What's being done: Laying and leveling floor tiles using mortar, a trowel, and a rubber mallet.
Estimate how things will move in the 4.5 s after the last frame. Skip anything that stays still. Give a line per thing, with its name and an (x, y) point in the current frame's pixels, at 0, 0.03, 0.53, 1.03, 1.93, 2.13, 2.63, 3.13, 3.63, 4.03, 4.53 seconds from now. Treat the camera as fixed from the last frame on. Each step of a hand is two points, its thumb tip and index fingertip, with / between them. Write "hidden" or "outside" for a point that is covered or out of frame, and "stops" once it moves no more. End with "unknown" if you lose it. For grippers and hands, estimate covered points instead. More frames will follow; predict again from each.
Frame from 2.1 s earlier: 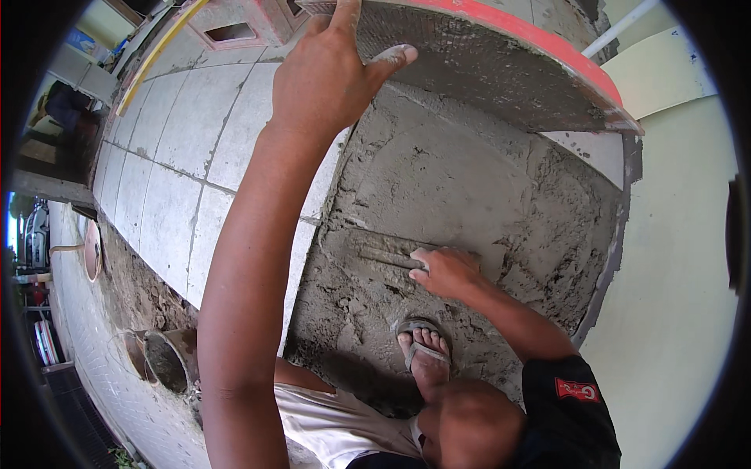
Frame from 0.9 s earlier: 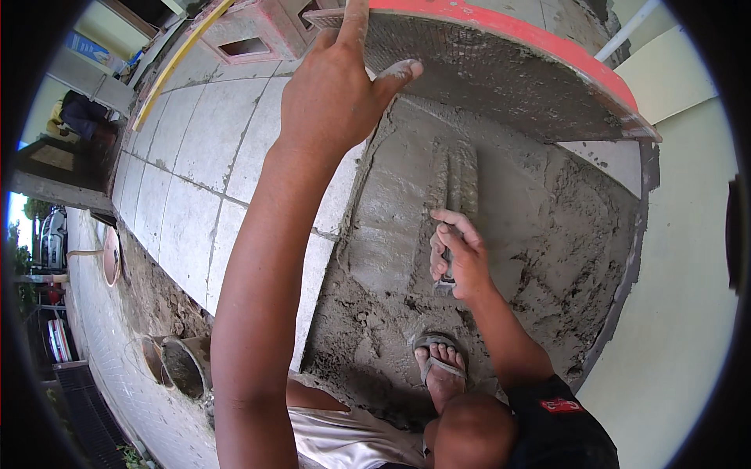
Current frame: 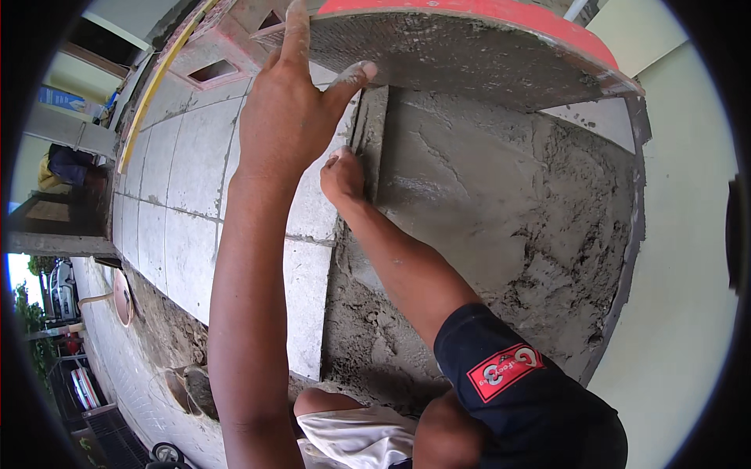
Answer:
mortar-covered rectangular trowel: (368, 147) (370, 145) (385, 147) (495, 158) (421, 215) (371, 203) (364, 201) (397, 195) (434, 267) (423, 186) (450, 179)
large square beige floor tile: (464, 59) (465, 58) (469, 66) (479, 72) (456, 69) (451, 72) (435, 79) (456, 85) (450, 74) (454, 74) (471, 76)
left hand: (371, 77)/(307, 5) (372, 76)/(307, 4) (371, 79)/(296, 10) (372, 83)/(293, 17) (370, 86)/(289, 19) (357, 86)/(280, 14) (361, 95)/(282, 18) (380, 81)/outside (367, 88)/(288, 21) (365, 89)/(285, 16) (370, 85)/(286, 8)
right hand: (332, 158)/(333, 157) (333, 158)/(333, 159) (358, 168)/(359, 167) (467, 171)/(462, 172) (395, 244)/(387, 244) (346, 227)/(342, 226) (331, 222)/(329, 219) (378, 217)/(377, 215) (452, 293)/(450, 285) (445, 207)/(441, 200) (447, 190)/(444, 193)

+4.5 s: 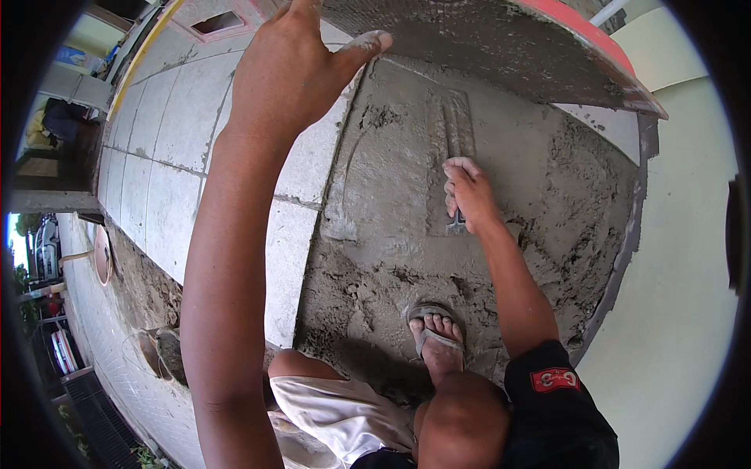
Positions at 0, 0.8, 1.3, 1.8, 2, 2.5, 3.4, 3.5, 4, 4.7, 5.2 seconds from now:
mortar-covered rectangular trowel: (451, 155) (428, 209) (444, 142) (426, 105) (420, 92) (441, 203) (466, 133) (473, 164) (497, 255) (545, 193) (503, 147)
large square beige floor tile: (499, 45) (492, 37) (475, 36) (484, 29) (478, 33) (499, 42) (483, 38) (480, 39) (502, 43) (501, 43) (491, 42)
left hand: (388, 35)/outside (383, 37)/outside (378, 41)/outside (368, 25)/outside (395, 19)/outside (369, 36)/outside (349, 27)/outside (348, 25)/outside (356, 34)/outside (361, 35)/outside (356, 30)/outside
right hand: (447, 166)/(443, 169) (443, 235)/(440, 232) (445, 160)/(443, 164) (436, 111)/(451, 96) (428, 105)/(438, 95) (451, 225)/(457, 206) (475, 142)/(490, 139) (482, 171)/(496, 166) (506, 276)/(516, 262) (543, 213)/(551, 205) (510, 170)/(519, 161)

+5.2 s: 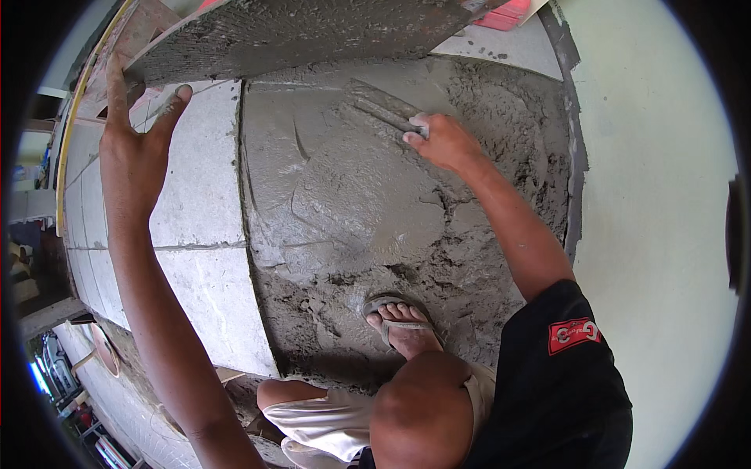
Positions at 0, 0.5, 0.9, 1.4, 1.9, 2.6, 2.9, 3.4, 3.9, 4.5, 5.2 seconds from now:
mortar-covered rectangular trowel: (397, 117) (428, 256) (410, 109) (368, 232) (473, 155) (334, 226) (392, 159) (397, 131) (411, 211) (456, 205) (523, 196)
large square beige floor tile: (311, 30) (315, 26) (311, 27) (317, 30) (302, 39) (283, 47) (294, 41) (271, 49) (311, 40) (303, 55) (293, 153)
left hand: (179, 96)/(124, 55) (188, 88)/(120, 54) (187, 94)/(121, 57) (194, 89)/(127, 58) (202, 102)/(129, 67) (202, 91)/(120, 64) (195, 100)/(112, 65) (195, 100)/(116, 64) (194, 100)/(119, 66) (210, 121)/(120, 107) (200, 220)/(199, 221)
right hand: (411, 138)/(420, 124) (444, 270)/(441, 248) (427, 127)/(430, 109) (389, 241)/(386, 223) (478, 172)/(487, 156) (347, 246)/(346, 226) (407, 173)/(412, 152) (408, 135)/(420, 120) (422, 234)/(428, 210) (512, 142)/(502, 142) (469, 171)/(462, 174)

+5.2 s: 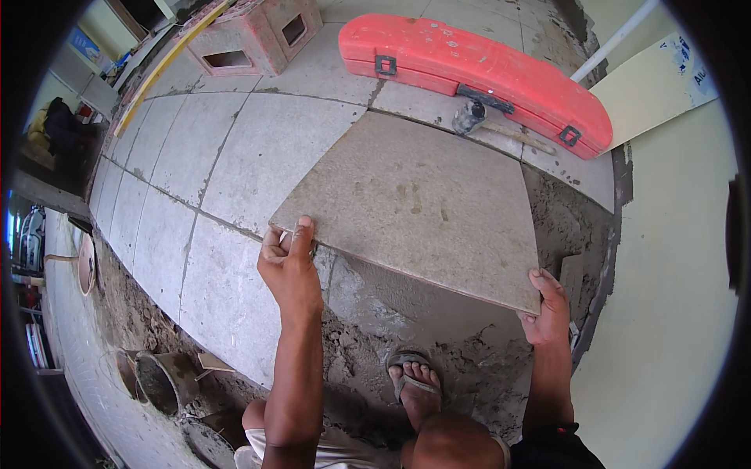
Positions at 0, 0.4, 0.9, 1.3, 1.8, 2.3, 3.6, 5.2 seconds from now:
rubber mallet with wooden handle: (493, 125) (493, 125) (493, 125) (493, 125) (495, 128) (490, 121) (502, 181) (460, 158)
left hand: (304, 218)/(297, 217) (310, 236)/(306, 234) (332, 256)/(324, 281) (336, 255)/(328, 282) (419, 241)/(368, 212) (432, 231)/(382, 193) (460, 226)/(424, 169) (458, 225)/(409, 167)
right hand: (536, 271)/(529, 272) (516, 284)/(512, 289) (487, 298)/(483, 303) (488, 294)/(484, 301) (530, 157)/(541, 142) (509, 136)/(519, 130) (495, 210)/(502, 195) (472, 202)/(470, 210)

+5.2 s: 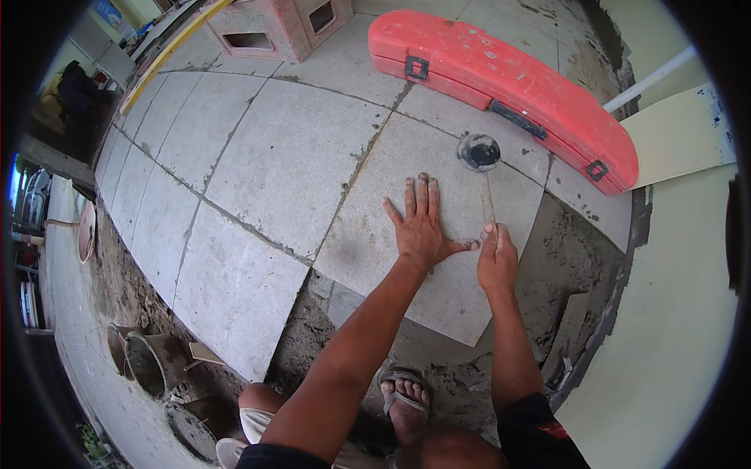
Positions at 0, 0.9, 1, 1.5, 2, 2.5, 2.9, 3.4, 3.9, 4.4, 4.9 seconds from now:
rubber mallet with wooden handle: (485, 182) (481, 194) (482, 192) (469, 209) (469, 202) (536, 194) (463, 186) (554, 230) (467, 195) (482, 219) (488, 241)
left hand: (470, 248)/(429, 181) (467, 248)/(428, 181) (467, 247)/(427, 181) (449, 263)/(423, 192) (452, 264)/(425, 193) (457, 260)/(427, 190) unknown
right hand: (490, 229)/(486, 236) (482, 248)/(485, 256) (483, 251)/(485, 258) (475, 260)/(480, 267) (472, 255)/(479, 264) (512, 250)/(498, 251) (479, 235)/(485, 243) (518, 290)/(509, 281) (481, 254)/(483, 259) (481, 273)/(483, 277) (484, 295)/(483, 300)

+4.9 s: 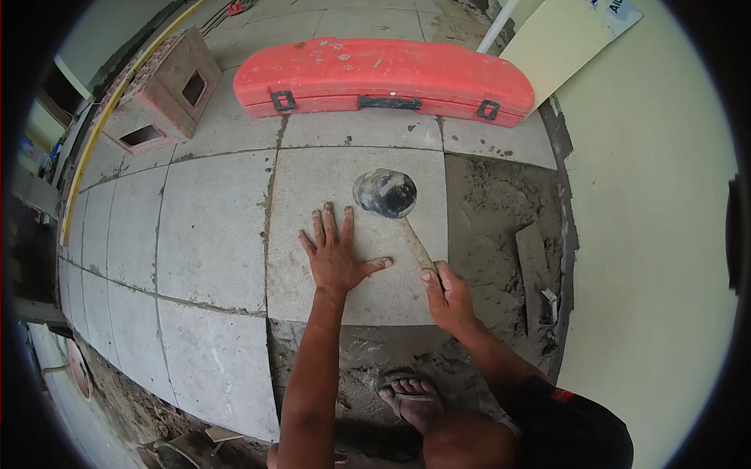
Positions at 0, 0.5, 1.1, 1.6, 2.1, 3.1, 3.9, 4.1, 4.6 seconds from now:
rubber mallet with wooden handle: (405, 225) (368, 195) (372, 180) (376, 175) (380, 186) (392, 200) (409, 193) (402, 188) (418, 191)
right hand: (424, 274)/(428, 278) (397, 236)/(410, 244) (394, 220)/(408, 230) (395, 222)/(407, 230) (401, 236)/(415, 244) (413, 252)/(422, 257) (422, 243)/(431, 249) (422, 241)/(430, 246) (439, 236)/(447, 244)

